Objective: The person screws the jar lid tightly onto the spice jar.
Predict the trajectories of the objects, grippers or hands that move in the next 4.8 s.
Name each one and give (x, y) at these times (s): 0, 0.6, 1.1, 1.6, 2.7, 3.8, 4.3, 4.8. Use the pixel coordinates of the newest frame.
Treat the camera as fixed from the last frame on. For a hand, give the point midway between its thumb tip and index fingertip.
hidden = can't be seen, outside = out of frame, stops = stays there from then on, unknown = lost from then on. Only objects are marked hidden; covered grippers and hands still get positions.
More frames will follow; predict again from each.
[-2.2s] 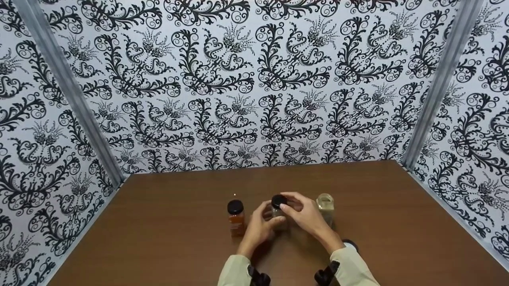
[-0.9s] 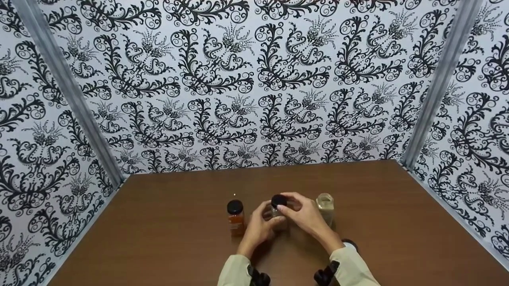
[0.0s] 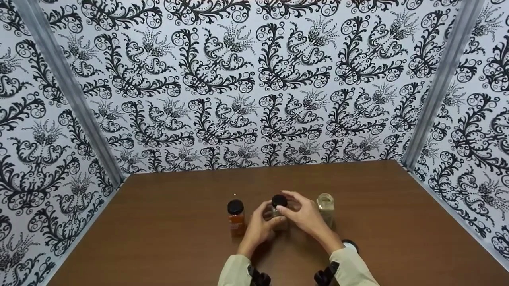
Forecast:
left hand: (283, 212) (283, 212) (283, 212) (283, 212) (283, 213) (280, 202) (284, 192) (298, 188)
right hand: (281, 202) (280, 202) (280, 202) (279, 202) (278, 204) (287, 190) (302, 182) (323, 181)

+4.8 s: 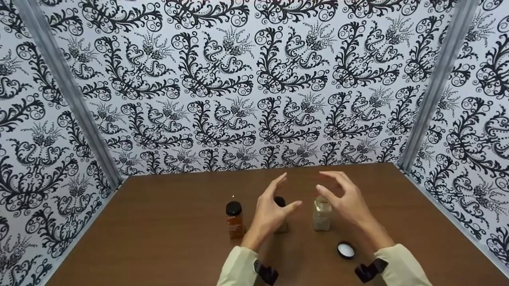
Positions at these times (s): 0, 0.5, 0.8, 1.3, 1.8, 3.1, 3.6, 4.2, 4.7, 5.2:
black jar lid: (345, 250) (345, 250) (345, 250) (345, 250) (345, 250) (343, 246) (341, 232) (334, 205) (327, 198) (326, 194)
left hand: (296, 189) (307, 191) (316, 198) (323, 208) (327, 207) stops
right hand: (320, 182) (334, 191) (339, 199) (341, 213) (340, 235) (339, 252) (339, 237) (330, 209) (328, 199) (328, 193)

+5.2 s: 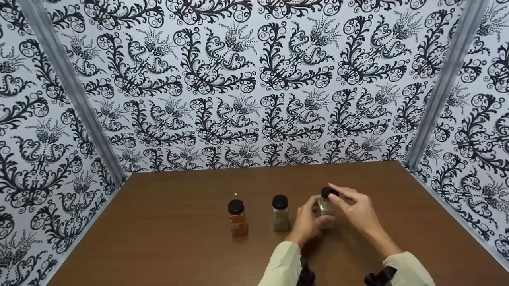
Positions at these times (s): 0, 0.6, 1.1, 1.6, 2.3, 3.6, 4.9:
right hand: (332, 192) (330, 199) stops

